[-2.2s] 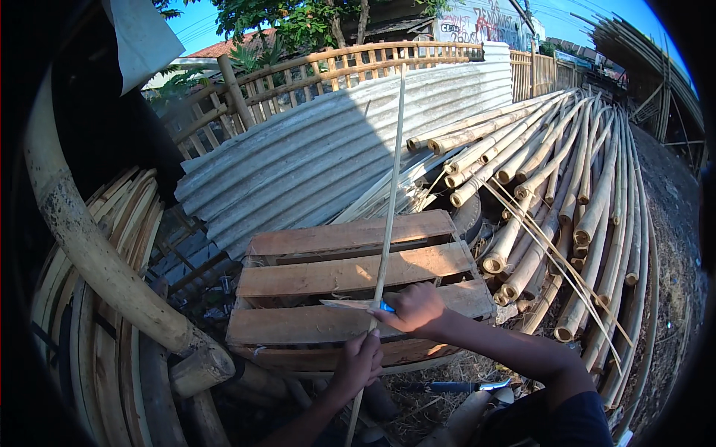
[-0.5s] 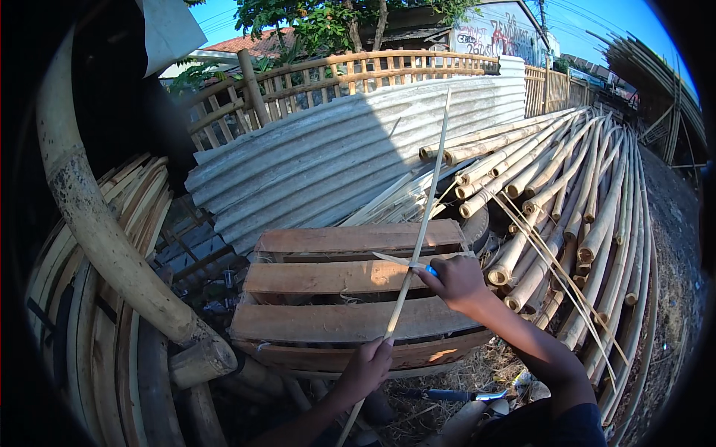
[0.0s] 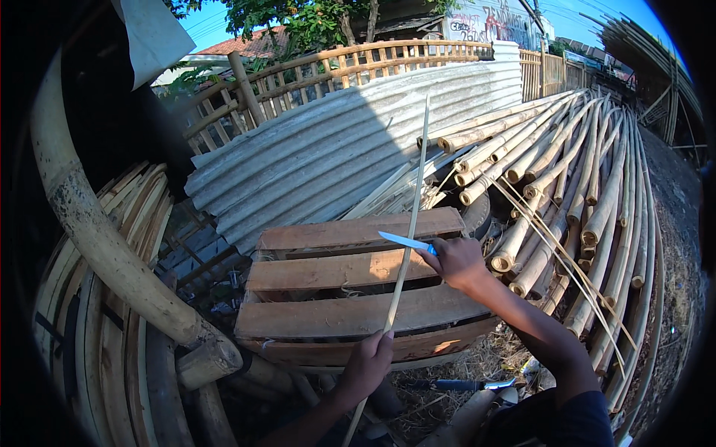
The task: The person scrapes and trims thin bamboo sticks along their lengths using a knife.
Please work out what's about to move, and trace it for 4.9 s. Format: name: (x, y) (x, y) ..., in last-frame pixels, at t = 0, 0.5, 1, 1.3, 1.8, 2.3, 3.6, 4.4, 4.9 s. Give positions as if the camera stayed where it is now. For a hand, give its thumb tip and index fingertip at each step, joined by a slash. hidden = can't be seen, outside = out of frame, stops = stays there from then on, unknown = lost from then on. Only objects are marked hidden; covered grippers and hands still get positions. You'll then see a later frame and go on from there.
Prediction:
thin bamboo stick: (409, 244) (415, 254) (409, 235) (416, 231) (409, 189) (419, 172) (389, 168) (399, 205) (388, 219)
knife with blue handle: (416, 244) (427, 242) (403, 297) (460, 221) (435, 199) (441, 223) (436, 251) (480, 246) (460, 266)
left hand: (391, 337)/(394, 352) (399, 340)/(401, 354) (395, 338)/(394, 353) (394, 336)/(390, 356) (417, 314)/(419, 322) (418, 292)/(421, 284) (401, 287)/(416, 284) (400, 286)/(415, 301) (397, 285)/(417, 303)
right hand: (418, 260)/(439, 265) (422, 263)/(445, 269) (416, 291)/(436, 293) (457, 225)/(470, 242) (406, 243)/(434, 243) (419, 256)/(440, 257) (410, 283)/(440, 286) (462, 263)/(445, 277) (433, 293)/(444, 299)

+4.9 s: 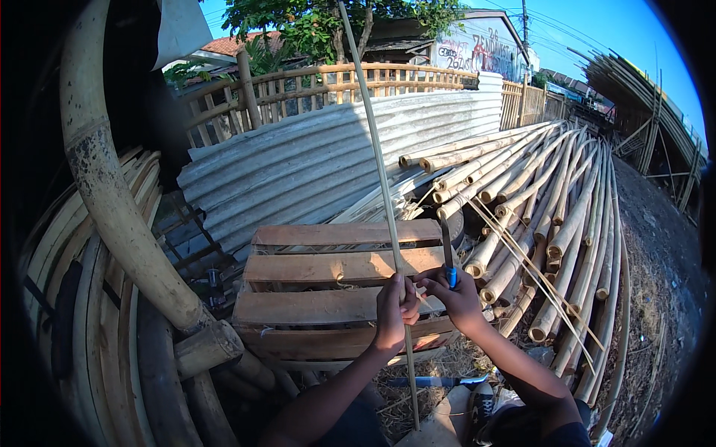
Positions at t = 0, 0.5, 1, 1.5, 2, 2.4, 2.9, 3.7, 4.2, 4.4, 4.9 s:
thin bamboo stick: (390, 218) (406, 234) (481, 226) (485, 241) (477, 235) (469, 238) (487, 238) (456, 217) (428, 211) (431, 214) (436, 216)
knife with blue handle: (449, 259) (363, 309) (314, 384) (272, 384) (301, 370) (341, 305) (287, 377) (425, 245) (442, 184) (455, 164) (457, 233)
left hand: (396, 274)/(412, 291) (405, 287)/(408, 286) (458, 304)/(460, 284) (469, 300)/(469, 288) (461, 291)/(460, 295) (454, 292)/(454, 305) (468, 292)/(467, 306) (440, 292)/(447, 309) (420, 292)/(437, 301) (421, 295)/(440, 302) (427, 288)/(434, 278)
right hand: (426, 281)/(435, 287) (389, 318)/(394, 304) (320, 387)/(337, 385) (285, 398)/(303, 401) (313, 384)/(331, 380) (341, 326)/(361, 324) (304, 389)/(317, 383) (412, 268)/(432, 261) (424, 220)/(446, 215) (430, 198)/(452, 199) (462, 237)/(465, 259)

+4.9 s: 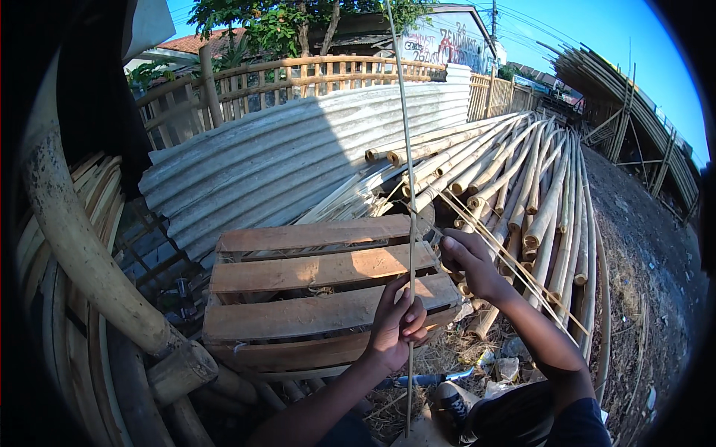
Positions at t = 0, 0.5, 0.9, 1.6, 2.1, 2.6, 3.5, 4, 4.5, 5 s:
thin bamboo stick: (413, 212) (387, 215) (409, 229) (416, 231) (419, 229) (416, 230) (404, 234) (457, 232) (405, 231) (408, 236)
knife with blue handle: (437, 230) (387, 268) (409, 248) (404, 271) (424, 249) (444, 210) (375, 294) (463, 203) (457, 199) (434, 213)
left hand: (408, 291)/(414, 279) (380, 292)/(389, 284) (394, 298)/(400, 294) (399, 310)/(404, 305) (399, 312)/(404, 310) (398, 304)/(412, 293) (388, 312)/(388, 313) (429, 335)/(429, 350) (401, 310)/(402, 328) (404, 313)/(408, 313)
right hand: (445, 234)/(447, 257) (395, 280)/(418, 281) (411, 264)/(429, 267) (412, 273)/(429, 271) (427, 260)/(442, 265) (419, 240)/(445, 248) (383, 307)/(401, 309) (471, 202)/(471, 228) (447, 217)/(448, 231) (412, 256)/(438, 250)

